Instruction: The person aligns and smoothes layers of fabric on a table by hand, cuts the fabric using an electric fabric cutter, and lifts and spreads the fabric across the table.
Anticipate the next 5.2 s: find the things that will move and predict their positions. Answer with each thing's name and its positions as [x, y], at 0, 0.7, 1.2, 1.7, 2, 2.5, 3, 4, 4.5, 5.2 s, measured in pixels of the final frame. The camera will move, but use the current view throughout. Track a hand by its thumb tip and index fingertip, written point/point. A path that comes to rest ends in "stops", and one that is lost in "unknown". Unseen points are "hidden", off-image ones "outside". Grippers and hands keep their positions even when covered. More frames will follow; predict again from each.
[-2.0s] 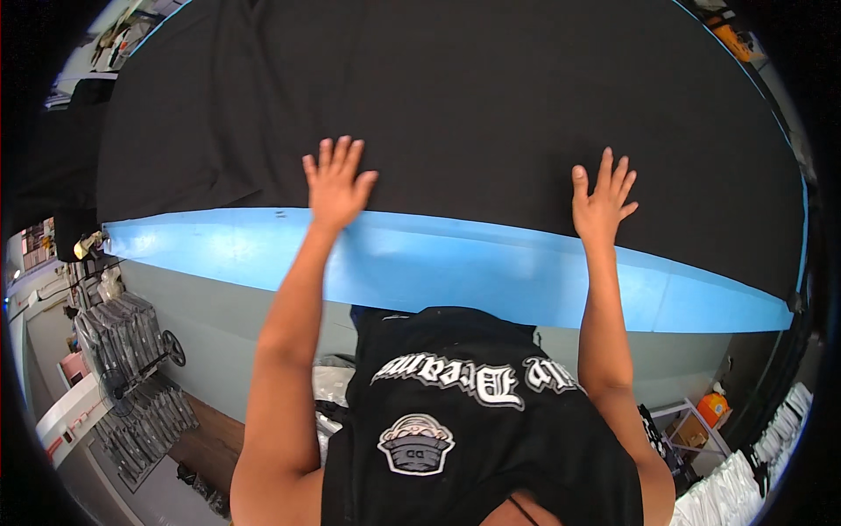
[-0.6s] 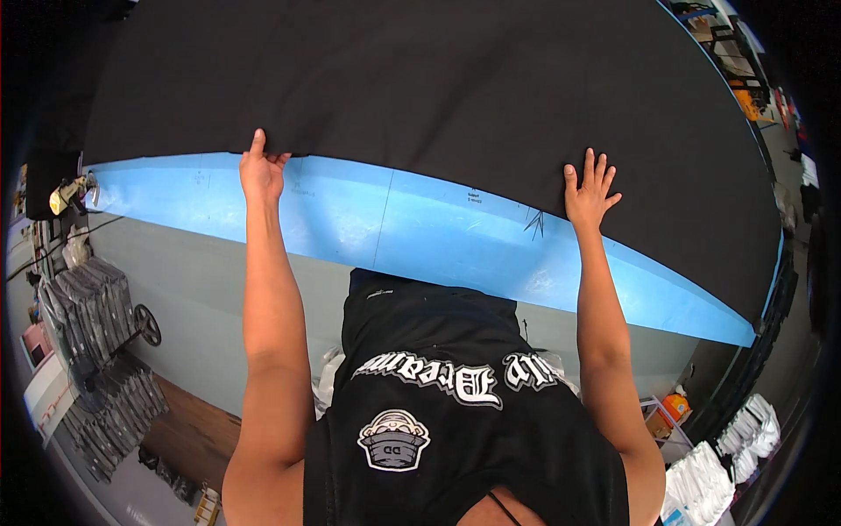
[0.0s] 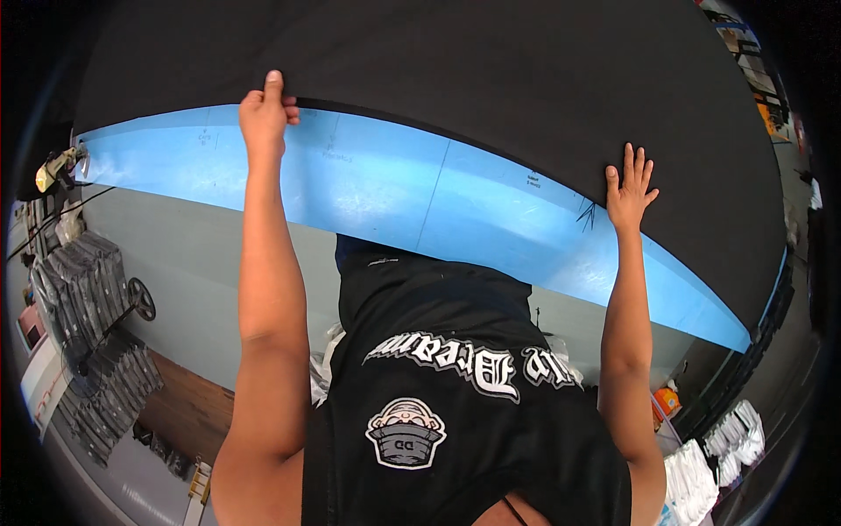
black fabric sheet: [440, 66] [445, 60] [482, 67] [479, 61] [479, 61] [479, 61] [382, 5] [281, 36] [264, 41] [296, 40]
left hand: [276, 69]/[283, 96] [303, 85]/[291, 118] [317, 70]/[293, 89] [440, 113]/[436, 72] [407, 93]/[402, 54] [429, 98]/[427, 61] [224, 87]/[232, 98] [144, 95]/[158, 102] [146, 87]/[149, 110] [165, 95]/[161, 121]
right hand: [609, 165]/[629, 145] [607, 168]/[628, 150] [569, 164]/[595, 146] [557, 151]/[589, 131] [515, 137]/[547, 113] [445, 102]/[477, 73] [428, 73]/[467, 48] [459, 90]/[497, 68] unknown

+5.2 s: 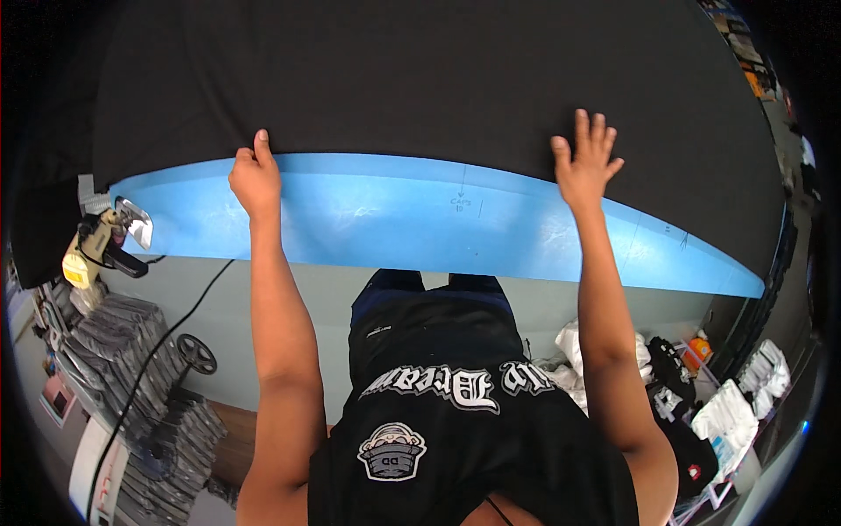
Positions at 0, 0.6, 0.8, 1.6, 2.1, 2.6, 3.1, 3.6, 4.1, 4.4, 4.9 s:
black fabric sheet: [460, 79] [472, 66] [495, 68] [424, 12] [369, 39] [311, 47] [338, 60] [349, 56] [411, 8] stops
left hand: [265, 130]/[260, 165] [263, 135]/[255, 170] [255, 125]/[243, 153] [239, 92]/[229, 87] [186, 126]/[188, 123] [97, 166]/[97, 178] [132, 169]/[130, 170] [147, 161]/[142, 160] [140, 165]/[133, 166] [217, 107]/[204, 84] [291, 304]/[288, 283]
right hand: [556, 138]/[582, 113] [531, 135]/[565, 109] [528, 143]/[559, 119] [453, 111]/[480, 74] [393, 108]/[421, 69] [347, 101]/[375, 61] [362, 107]/[385, 63] [360, 110]/[386, 60] [290, 134]/[306, 85] [275, 127]/[287, 78] [298, 219]/[314, 184]

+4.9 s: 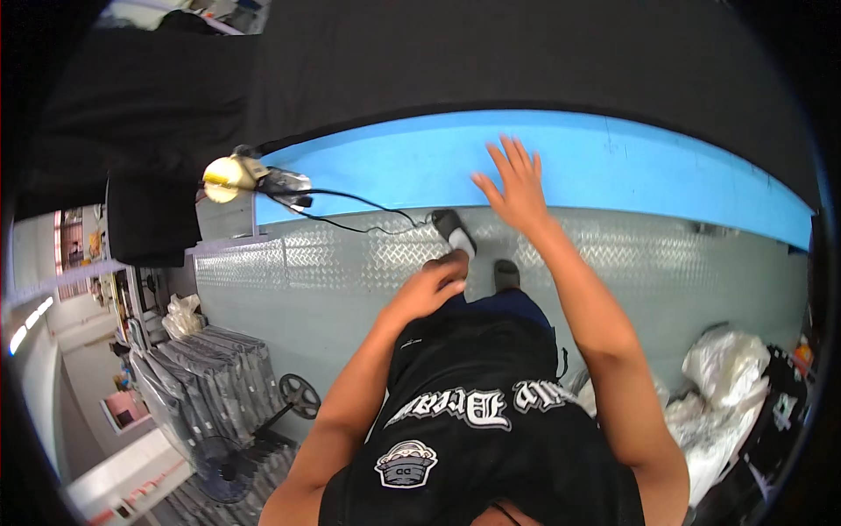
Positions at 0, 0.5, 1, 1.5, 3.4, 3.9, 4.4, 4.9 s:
black fabric sheet: [526, 53] [526, 53] [526, 53] [408, 92] [429, 104] [452, 92] stops
long black fabric length: [151, 105] [151, 105] [151, 105] [176, 130] [215, 130] [212, 112] stops
left hand: [458, 281]/[452, 265] [254, 242]/[270, 241] [268, 165]/[292, 168] [219, 196]/[230, 185] [271, 171]/[273, 181] [271, 132]/[268, 123] [311, 144]/[306, 118] [313, 144]/[306, 119]
right hand: [477, 177]/[489, 148] [377, 221]/[373, 208] [400, 80]/[427, 56] unknown

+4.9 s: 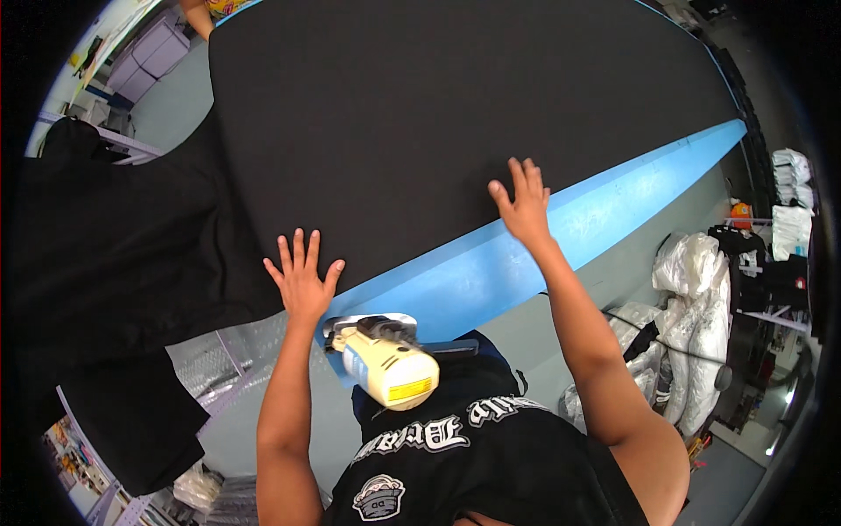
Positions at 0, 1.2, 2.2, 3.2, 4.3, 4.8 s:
yellow electric fabric cutter: [385, 362] [408, 377] [363, 379] [261, 142] [284, 94] [462, 348]
black fabric sheet: [460, 118] [460, 118] [368, 136] [303, 61] [285, 211] [285, 211]
long black fabric length: [131, 243] [131, 243] [131, 271] [114, 264] [87, 243] [87, 243]
left hand: [339, 262]/[313, 233] [347, 349]/[336, 335] [281, 297]/[278, 295] [292, 352]/[286, 350] [281, 322]/[280, 318] [305, 284]/[303, 284]
right hand: [491, 188]/[507, 165] [419, 371]/[424, 372] [385, 385]/[392, 382] [276, 182]/[277, 172] [272, 140]/[280, 128] [453, 391]/[455, 379]

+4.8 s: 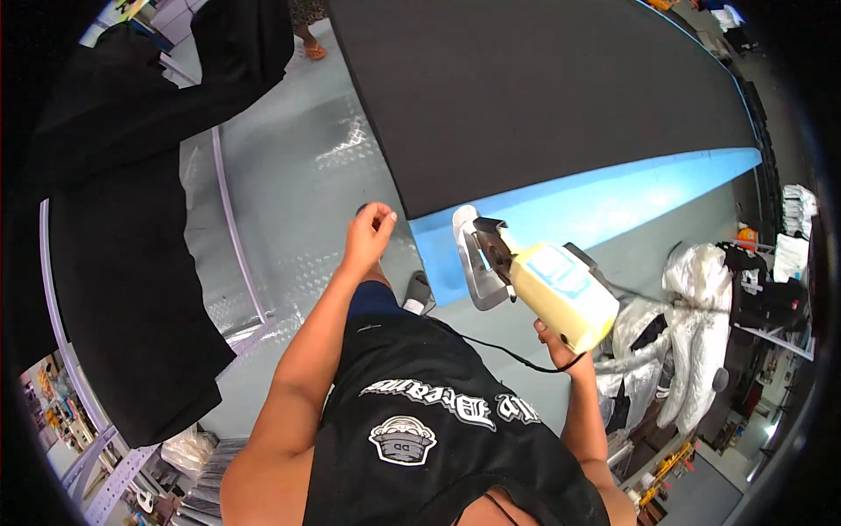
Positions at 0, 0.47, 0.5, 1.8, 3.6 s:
yellow electric fabric cutter: [549, 283] [506, 281] [506, 278] [503, 288] [503, 288]
left hand: [393, 215]/[389, 216] [408, 226]/[405, 218] [409, 226]/[405, 218] [409, 85]/[399, 63] unknown
right hand: [534, 324]/[535, 315] [529, 311]/[528, 279] [532, 307]/[530, 276] [536, 180]/[550, 151] unknown

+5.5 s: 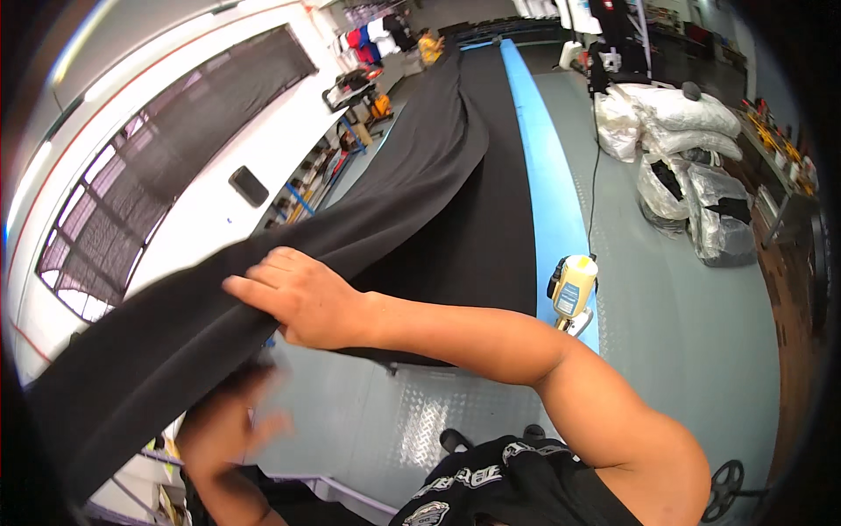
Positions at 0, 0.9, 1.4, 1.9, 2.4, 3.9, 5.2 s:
long black fabric length: [315, 256] [390, 359] [409, 301] [394, 279] [380, 274] [357, 254] [398, 292]
left hand: [259, 430]/[260, 393] [381, 459]/[365, 460] [285, 348]/[282, 352] [298, 338]/[299, 341] [291, 310]/[300, 315] [269, 274]/[283, 271] [252, 335]/[258, 340]
right hand: [270, 331]/[230, 304] [472, 432]/[468, 426] [511, 342]/[536, 333] [525, 340]/[528, 337] [504, 287]/[494, 296] [495, 243]/[483, 248] [573, 368]/[561, 372]

